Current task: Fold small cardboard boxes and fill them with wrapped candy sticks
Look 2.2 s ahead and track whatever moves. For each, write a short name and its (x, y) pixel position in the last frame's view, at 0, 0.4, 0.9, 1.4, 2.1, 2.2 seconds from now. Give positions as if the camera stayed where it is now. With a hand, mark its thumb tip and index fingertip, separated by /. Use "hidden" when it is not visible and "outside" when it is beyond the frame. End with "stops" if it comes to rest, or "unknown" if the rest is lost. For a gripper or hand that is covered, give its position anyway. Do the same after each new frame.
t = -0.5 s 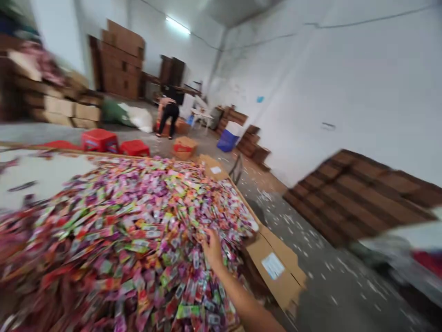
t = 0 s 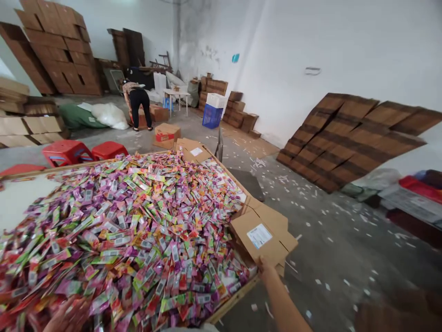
small folding cardboard box with white label: (234, 219) (225, 198) (84, 283) (36, 299) (71, 310) (63, 314)

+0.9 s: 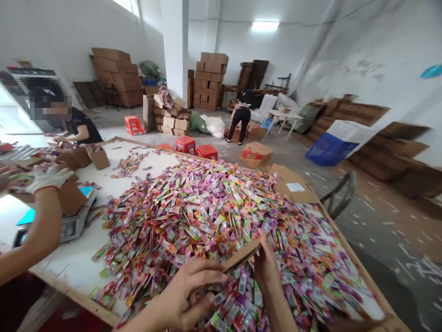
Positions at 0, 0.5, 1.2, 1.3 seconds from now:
small folding cardboard box with white label: (236, 260) (212, 245) (199, 261) (196, 259)
left hand: (209, 297)/(227, 281) (199, 284)/(209, 262) (181, 263)/(174, 249) (179, 265)/(173, 253)
right hand: (261, 236)/(256, 231) (254, 227)/(253, 219) (209, 259)/(213, 226) (205, 257)/(205, 218)

